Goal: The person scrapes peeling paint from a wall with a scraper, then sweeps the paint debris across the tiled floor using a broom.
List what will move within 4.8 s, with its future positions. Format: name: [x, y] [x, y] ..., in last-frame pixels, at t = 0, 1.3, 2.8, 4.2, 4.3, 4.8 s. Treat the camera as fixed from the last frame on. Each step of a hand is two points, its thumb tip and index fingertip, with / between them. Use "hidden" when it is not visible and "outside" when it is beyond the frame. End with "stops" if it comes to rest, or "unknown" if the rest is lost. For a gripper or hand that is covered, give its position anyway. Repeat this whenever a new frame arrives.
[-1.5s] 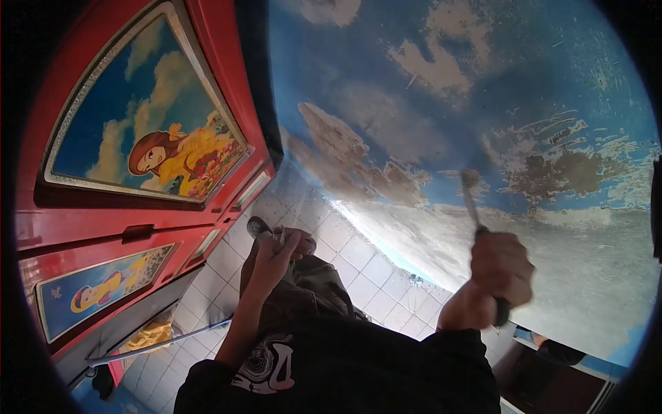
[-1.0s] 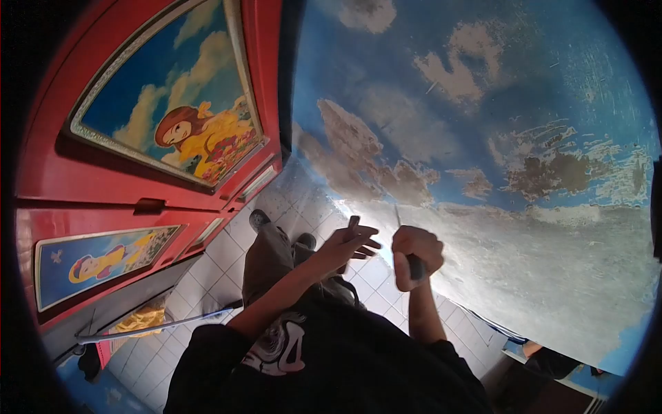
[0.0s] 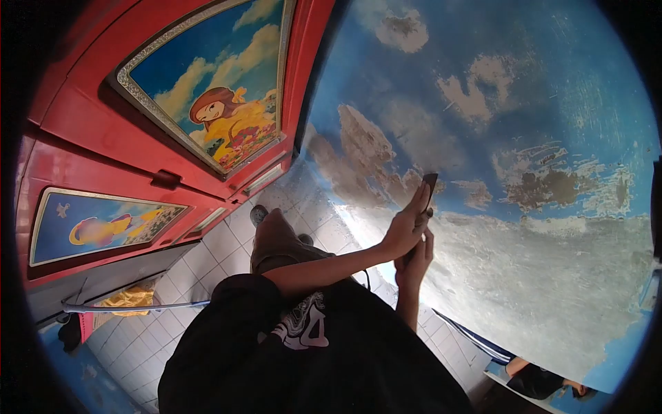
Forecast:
green-handled paint scraper: [420, 217] [424, 217] [400, 181] [386, 168] [388, 184] [366, 161]
small dark lighter-like stick: hidden hidden hidden hidden [338, 186] [305, 200]
left hand: [427, 220]/[426, 185] [425, 231]/[423, 194] [408, 192]/[402, 158] [371, 212]/[370, 189] [346, 199]/[342, 184] [324, 194]/[330, 186]
right hand: [420, 237]/[419, 225] [413, 244]/[421, 231] [406, 207]/[402, 197] [389, 183]/[391, 176] [390, 198]/[390, 192] [368, 174]/[368, 168]

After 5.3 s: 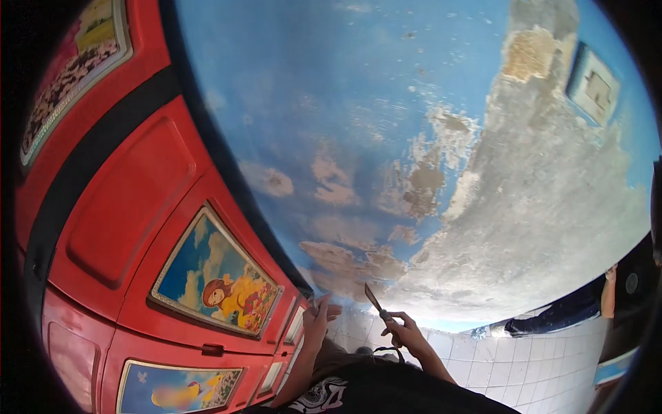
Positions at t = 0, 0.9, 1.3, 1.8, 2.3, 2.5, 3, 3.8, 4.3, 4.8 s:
green-handled paint scraper: [384, 314] [438, 250] [440, 271] [430, 245] [425, 231] [412, 251] [422, 257] [439, 266] [435, 267] [429, 249]
small dark lighter-like stick: [314, 307] [311, 321] [316, 319] [309, 324] [310, 327] [311, 324] [302, 331] [319, 325] [281, 328] [281, 320]
left hand: [324, 301]/[329, 297] [324, 315]/[329, 311] [329, 314]/[334, 309] [323, 319]/[328, 316] [323, 324]/[328, 321] [324, 320]/[329, 315] [317, 324]/[322, 321] [334, 320]/[341, 317] [294, 324]/[301, 321] [293, 315]/[302, 314]
right hand: [388, 322]/[386, 316] [447, 265]/[438, 266] [449, 277]/[440, 278] [443, 263]/[435, 261] [442, 247]/[432, 244] [427, 262]/[417, 257] [433, 266]/[421, 257] [451, 272]/[443, 274] [448, 279]/[432, 274] [448, 265]/[433, 278]

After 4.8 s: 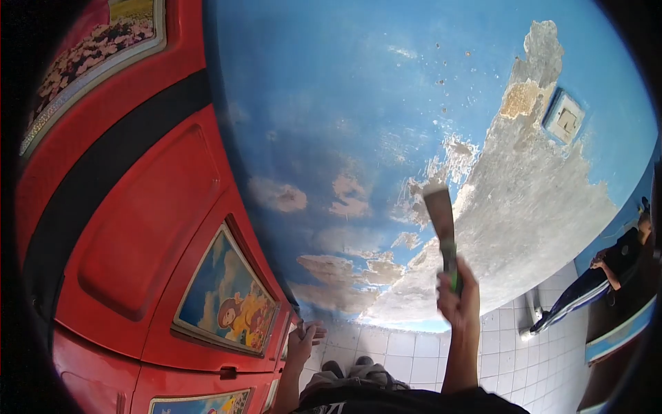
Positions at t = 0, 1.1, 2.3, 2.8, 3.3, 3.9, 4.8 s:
green-handled paint scraper: [447, 245] [373, 319] [440, 277] [436, 272] [419, 267] [425, 267] [425, 271]
small dark lighter-like stick: [301, 331] [326, 329] [448, 273] [440, 270] [421, 265] [428, 261] [428, 268]
left hand: [313, 325]/[320, 323] [335, 321]/[339, 315] [444, 274]/[424, 250] [439, 272]/[420, 255] [423, 273]/[403, 252] [431, 270]/[412, 248] [431, 274]/[413, 252]
right hand: [462, 256]/[452, 267] [386, 324]/[381, 324] [448, 286]/[444, 282] [446, 281]/[440, 276] [434, 277]/[427, 271] [440, 277]/[432, 271] [439, 281]/[433, 276]

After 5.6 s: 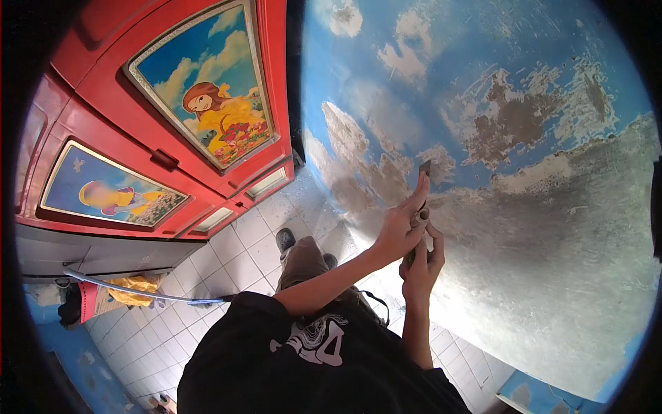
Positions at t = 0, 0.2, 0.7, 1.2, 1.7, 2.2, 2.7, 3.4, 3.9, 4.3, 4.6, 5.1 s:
green-handled paint scraper: [419, 212] [433, 239] [414, 205] [414, 210] [426, 230] [418, 211] [412, 215] [396, 261] [408, 245] [401, 204] [392, 219] [404, 212]
small dark lighter-like stick: [422, 215] [438, 242] [419, 204] [419, 207] [431, 234] [424, 213] [416, 210] [362, 235] [370, 230] [262, 222] [245, 227] [253, 217]
left hand: [420, 225]/[424, 179] [428, 237]/[435, 189] [414, 215]/[421, 170] [416, 214]/[419, 171] [422, 229]/[427, 181] [419, 223]/[425, 177] [415, 220]/[420, 178] [375, 234]/[379, 213] [382, 235]/[383, 233] [278, 221]/[285, 221] [260, 223]/[267, 222] [271, 213]/[277, 215]
right hand: [422, 239]/[423, 227] [432, 249]/[432, 237] [417, 231]/[419, 220] [416, 233]/[416, 221] [422, 246]/[424, 232] [422, 236]/[423, 224] [413, 236]/[413, 226] [402, 291]/[408, 266] [399, 244]/[400, 245] [359, 240]/[382, 216] [358, 231]/[378, 205] [363, 240]/[381, 215]

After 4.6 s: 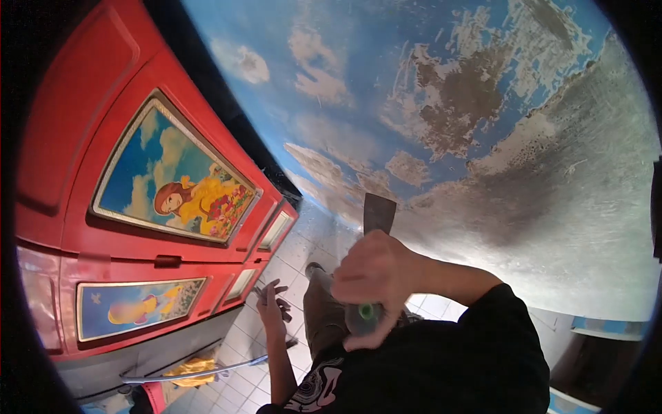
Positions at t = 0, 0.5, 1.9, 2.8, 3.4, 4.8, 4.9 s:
green-handled paint scraper: [372, 259] [383, 244] [371, 253] [339, 265] [374, 240] [384, 223] [374, 219]
small dark lighter-like stick: [260, 295] [262, 285] [263, 284] [318, 246] [370, 241] hidden hidden
left hand: [270, 287]/[278, 282] [275, 276]/[283, 273] [276, 276]/[283, 272] [338, 258]/[348, 263] [378, 250]/[374, 216] [387, 219]/[373, 194] [379, 211]/[364, 190]
right hand: [343, 284]/[353, 250] [350, 291]/[361, 258] [330, 296]/[354, 275] [324, 261]/[334, 246] [380, 261]/[380, 252] [387, 235]/[387, 217] [386, 229]/[385, 214]

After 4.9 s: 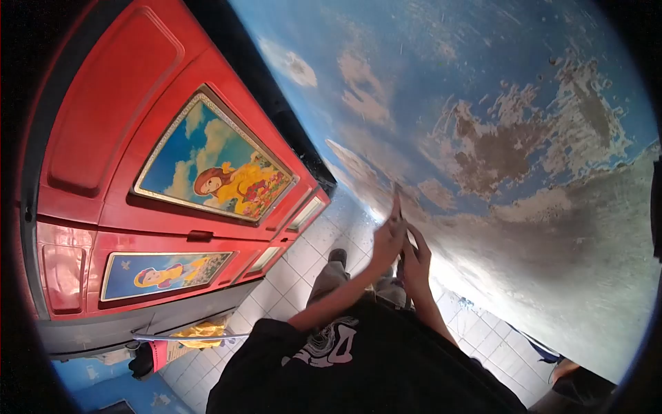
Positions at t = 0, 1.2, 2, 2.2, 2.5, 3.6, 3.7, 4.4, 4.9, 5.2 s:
green-handled paint scraper: [399, 230] [393, 226] [386, 216] [380, 214] [370, 200] [356, 190] [348, 187] [346, 181] [342, 181] [350, 192]
small dark lighter-like stick: hidden [395, 228] [388, 207] [383, 206] [372, 194] [361, 183] [352, 180] [349, 173] [344, 172] [354, 179]
left hand: [405, 223]/[396, 200] [397, 229]/[388, 192] [390, 218]/[379, 182] [384, 213]/[373, 179] [375, 199]/[366, 172] [360, 193]/[356, 167] [354, 188]/[347, 161] [350, 183]/[345, 158] [346, 181]/[343, 158] [357, 186]/[353, 161]
right hand: [409, 242]/[411, 227] [394, 245]/[399, 230] [391, 236]/[393, 220] [382, 230]/[385, 216] [377, 213]/[379, 199] [356, 206]/[361, 193] [351, 204]/[357, 192] [350, 199]/[355, 187] [346, 197]/[350, 185] [349, 208]/[358, 198]

